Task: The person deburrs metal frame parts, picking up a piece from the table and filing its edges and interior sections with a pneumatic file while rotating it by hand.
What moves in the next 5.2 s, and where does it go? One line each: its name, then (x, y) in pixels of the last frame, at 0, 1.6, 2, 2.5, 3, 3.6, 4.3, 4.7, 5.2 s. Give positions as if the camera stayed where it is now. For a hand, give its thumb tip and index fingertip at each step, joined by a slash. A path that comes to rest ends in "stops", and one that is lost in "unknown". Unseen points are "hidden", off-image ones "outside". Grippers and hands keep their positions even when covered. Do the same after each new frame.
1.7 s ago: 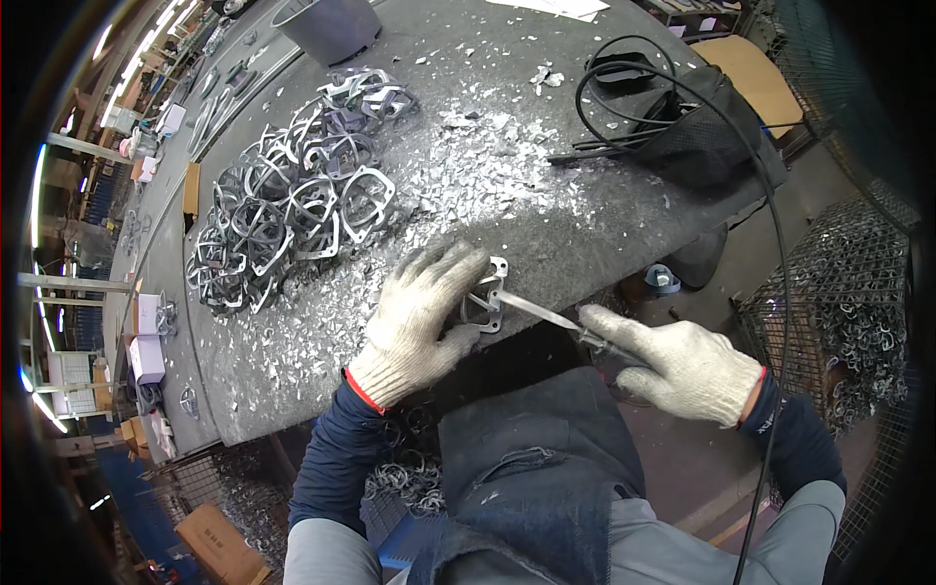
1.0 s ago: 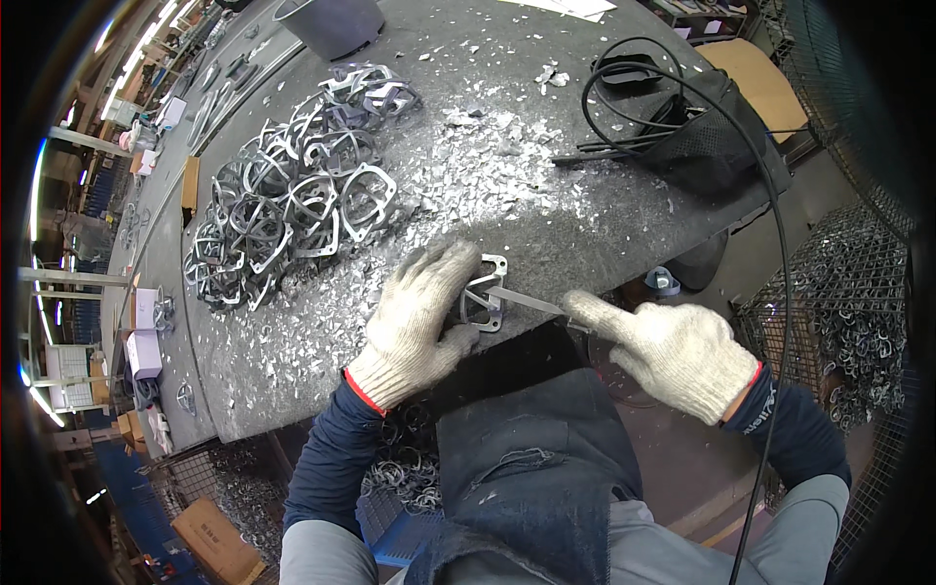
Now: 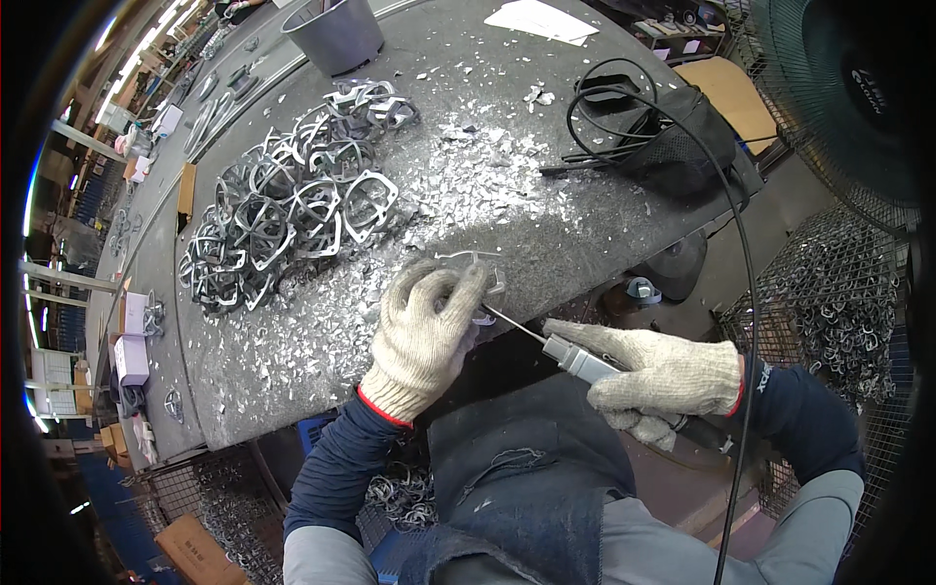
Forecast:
pneumatic file: (600, 371) (590, 354) (579, 351) (577, 355) (591, 344) (577, 366) (576, 349) (603, 312) (562, 397)
ribbed metal frame part: (468, 285) (471, 287) (467, 291) (463, 291) (464, 289) (459, 291) (450, 297) (450, 304) (448, 292)
left hand: (462, 333)/(484, 270) (452, 299)/(480, 251) (458, 327)/(472, 259) (465, 327)/(466, 258) (467, 325)/(465, 259) (467, 325)/(467, 260) (460, 323)/(443, 271) (454, 347)/(439, 277) (437, 321)/(425, 260)
right hand: (600, 400)/(566, 333) (595, 377)/(546, 305) (587, 380)/(548, 318) (585, 386)/(549, 318) (601, 374)/(562, 312) (571, 390)/(545, 319) (582, 372)/(552, 302) (616, 353)/(590, 270) (559, 428)/(560, 356)

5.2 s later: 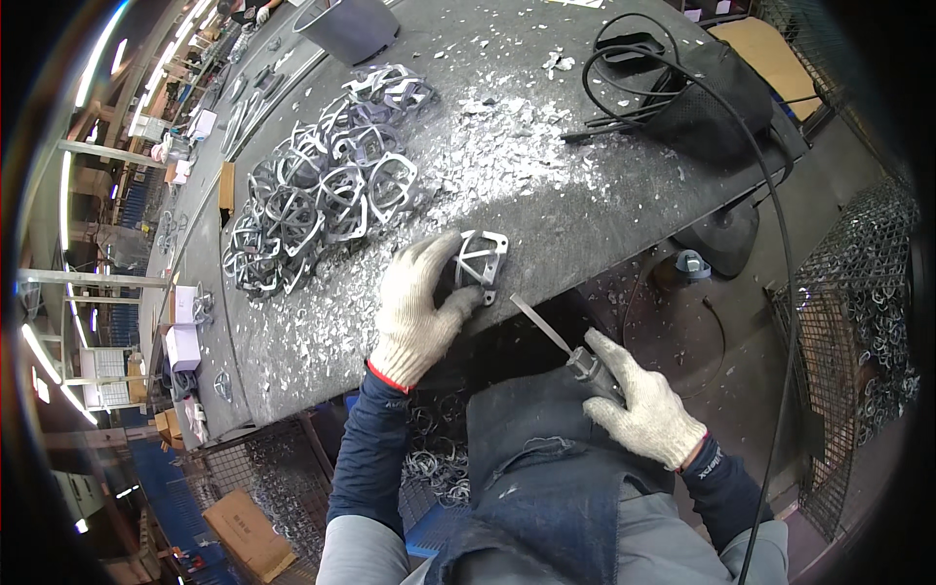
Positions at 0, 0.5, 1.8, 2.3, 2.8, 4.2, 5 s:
pneumatic file: (595, 376) (573, 399) (610, 338) (582, 347) (531, 346) (524, 370) (501, 372)
ribbed metal frame part: (478, 266) (470, 268) (417, 256) (432, 272) (444, 299) (445, 299) (446, 281)
left hand: (469, 296)/(454, 235) (435, 278)/(438, 229) (400, 267)/(410, 242) (398, 271)/(416, 254) (433, 286)/(432, 261) (429, 292)/(439, 265) (427, 272)/(436, 250)
right hand: (590, 409)/(596, 332) (572, 427)/(573, 361) (597, 374)/(608, 319) (573, 384)/(575, 316) (525, 386)/(525, 300) (526, 407)/(505, 333) (515, 405)/(490, 326)

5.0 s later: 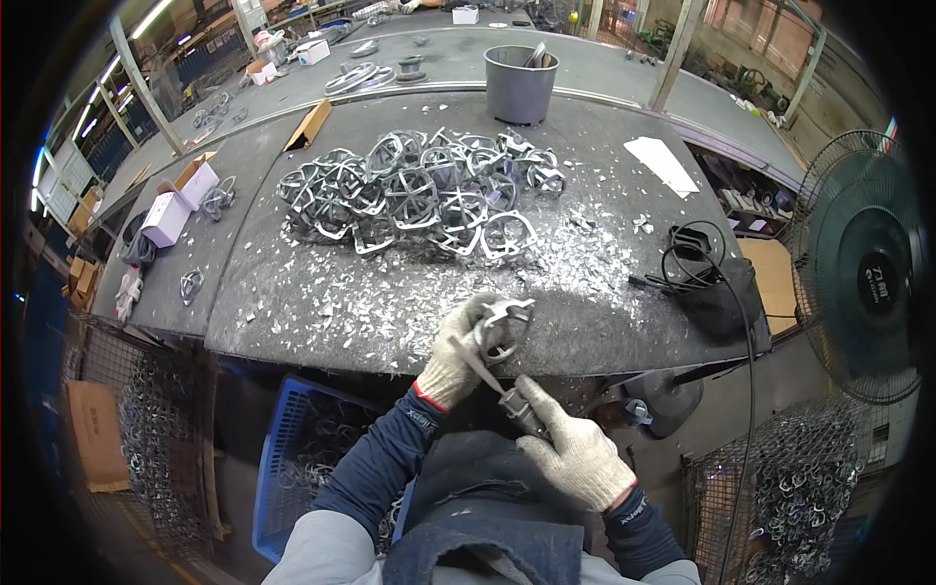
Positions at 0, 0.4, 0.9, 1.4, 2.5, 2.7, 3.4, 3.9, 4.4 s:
pneumatic file: (524, 414) (542, 399) (555, 398) (522, 393) (521, 395) (530, 395) (534, 407) (562, 405) (562, 419)
ribbed metal frame part: (502, 328) (508, 327) (499, 315) (473, 299) (462, 307) (457, 306) (472, 317) (475, 346) (470, 355)
left hand: (497, 313)/(503, 301) (495, 313)/(509, 306) (500, 305)/(510, 300) (470, 288)/(479, 290) (459, 302)/(485, 309) (489, 318)/(495, 317) (478, 312)/(498, 341) (484, 335)/(493, 352) (487, 334)/(487, 313)
right hand: (524, 444)/(530, 376) (546, 428)/(545, 359) (553, 425)/(552, 358) (515, 422)/(534, 355) (514, 426)/(536, 357) (521, 424)/(542, 357) (527, 436)/(540, 366) (546, 431)/(566, 358) (550, 449)/(563, 372)

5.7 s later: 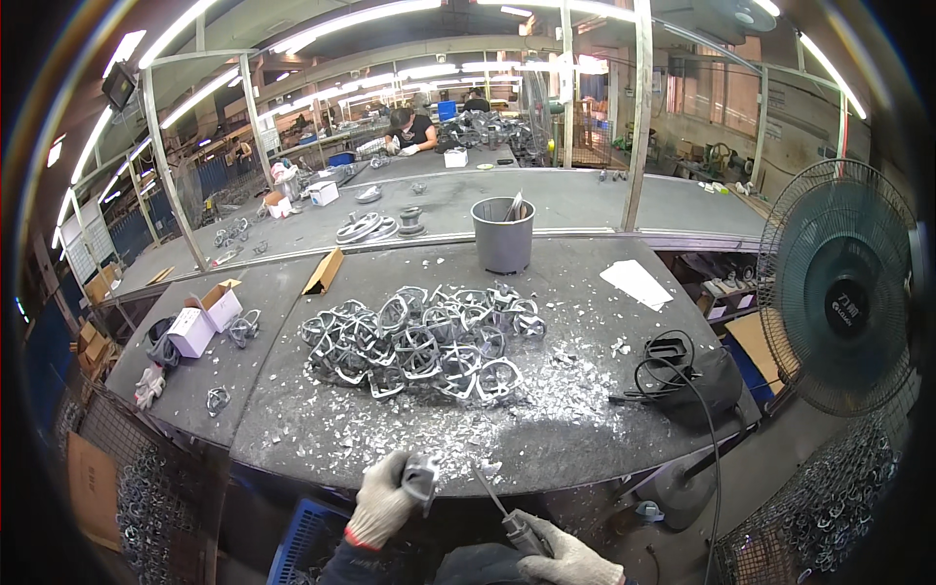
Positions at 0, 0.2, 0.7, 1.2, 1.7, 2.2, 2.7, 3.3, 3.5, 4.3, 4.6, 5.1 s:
pneumatic file: (528, 540) (515, 548) (547, 528) (581, 534) (607, 531) (609, 511) (604, 523) (602, 515) (603, 513) (582, 532) (586, 534) (606, 516)
ribbed metal frame part: (420, 480) (361, 538) hidden hidden hidden hidden hidden hidden hidden hidden hidden hidden
ribbed metal frame part: (499, 379) (499, 379) (499, 379) (486, 375) (550, 446) stops
left hand: (433, 479)/(426, 474) (367, 540)/(363, 530) (360, 507)/(350, 491) (491, 401)/(485, 389) (525, 447)/(529, 418) (526, 471)/(552, 429) (528, 471)/(545, 433) (527, 471)/(541, 432) (527, 471)/(538, 433) (524, 475)/(548, 440) stops
right hand: (516, 566)/(513, 518) (509, 570)/(501, 527) (541, 544)/(548, 503) (569, 552)/(589, 503) (597, 549)/(615, 500) (607, 529)/(606, 486) (608, 541)/(596, 500) (610, 528)/(589, 491) (612, 520)/(590, 486) (578, 545)/(576, 505) (585, 533)/(568, 502) (604, 525)/(599, 487)

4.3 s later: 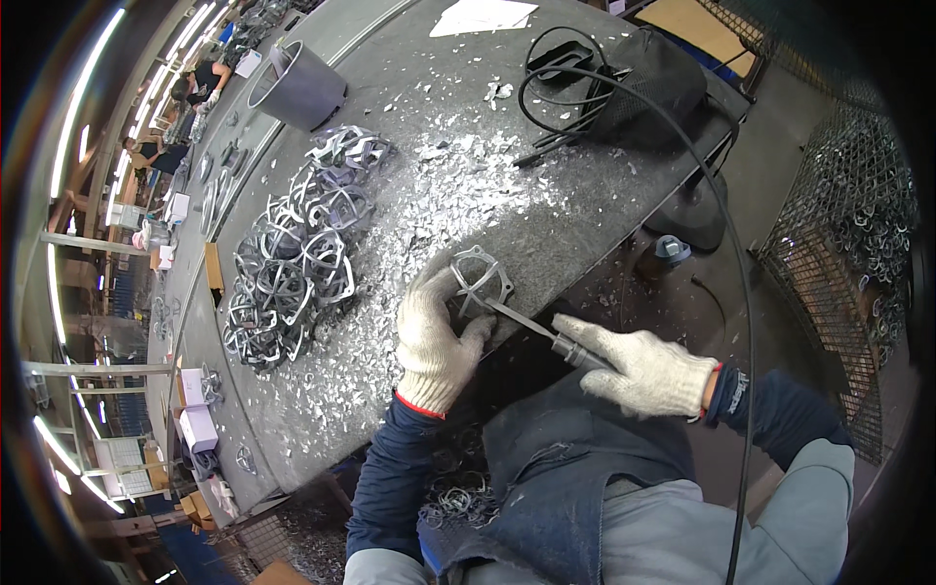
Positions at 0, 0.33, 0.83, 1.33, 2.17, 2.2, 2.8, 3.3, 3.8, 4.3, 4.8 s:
pneumatic file: (588, 358) (586, 376) (602, 336) (591, 353) (634, 345) (636, 342) (617, 246) (613, 284) (618, 348) (629, 319) (627, 295)
ribbed metal frame part: (478, 279) (475, 279) (480, 277) (493, 278) (500, 282) (501, 282) (503, 280) (489, 283) (496, 289) (505, 279) (504, 280)
left hand: (480, 322)/(473, 267) (469, 331)/(468, 270) (473, 327)/(474, 266) (479, 323)/(481, 263) (483, 311)/(483, 248) (481, 310)/(483, 247) (476, 307)/(493, 254) (501, 325)/(486, 261) (504, 324)/(499, 267) (501, 323)/(498, 257) (503, 321)/(504, 260)
right hand: (590, 383)/(564, 323) (577, 390)/(547, 333) (602, 361)/(574, 292) (593, 380)/(564, 310) (646, 373)/(600, 310) (648, 371)/(603, 306) (635, 243)/(561, 236) (636, 299)/(576, 270) (616, 374)/(569, 314) (632, 344)/(575, 293) (632, 318)/(593, 264)

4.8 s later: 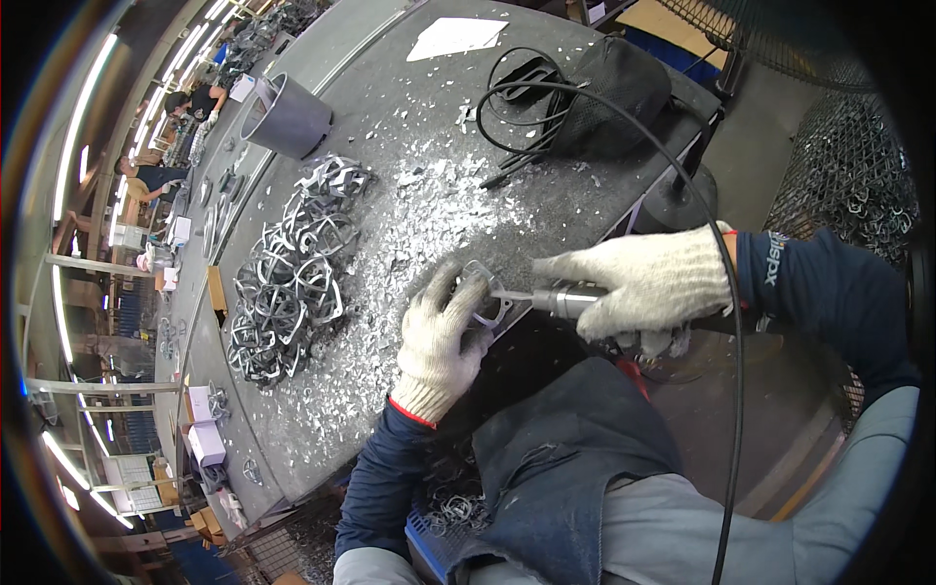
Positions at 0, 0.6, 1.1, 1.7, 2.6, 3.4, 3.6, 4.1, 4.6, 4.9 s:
pneumatic file: (592, 306) (606, 290) (602, 279) (599, 344) (606, 297) (596, 358) (607, 356) (605, 322) (612, 264) (615, 256)
ribbed metal frame part: (481, 295) (486, 294) (488, 293) (487, 294) (485, 296) (490, 292) (494, 294) (498, 295) stops
left hand: (484, 334)/(480, 276) (487, 328)/(488, 277) (484, 337)/(488, 275) (486, 335)/(483, 267) (474, 325)/(475, 268) (496, 327)/(487, 271) (498, 327)/(481, 265) (499, 321)/(476, 259) (507, 331)/(483, 262) (509, 333)/(492, 264)
right hand: (594, 328)/(562, 277) (597, 306)/(539, 293) (616, 281)/(548, 271) (610, 369)/(566, 319) (623, 304)/(566, 284) (583, 373)/(551, 314) (601, 380)/(569, 315) (590, 344)/(569, 282) (615, 272)/(549, 267) (629, 258)/(557, 262)

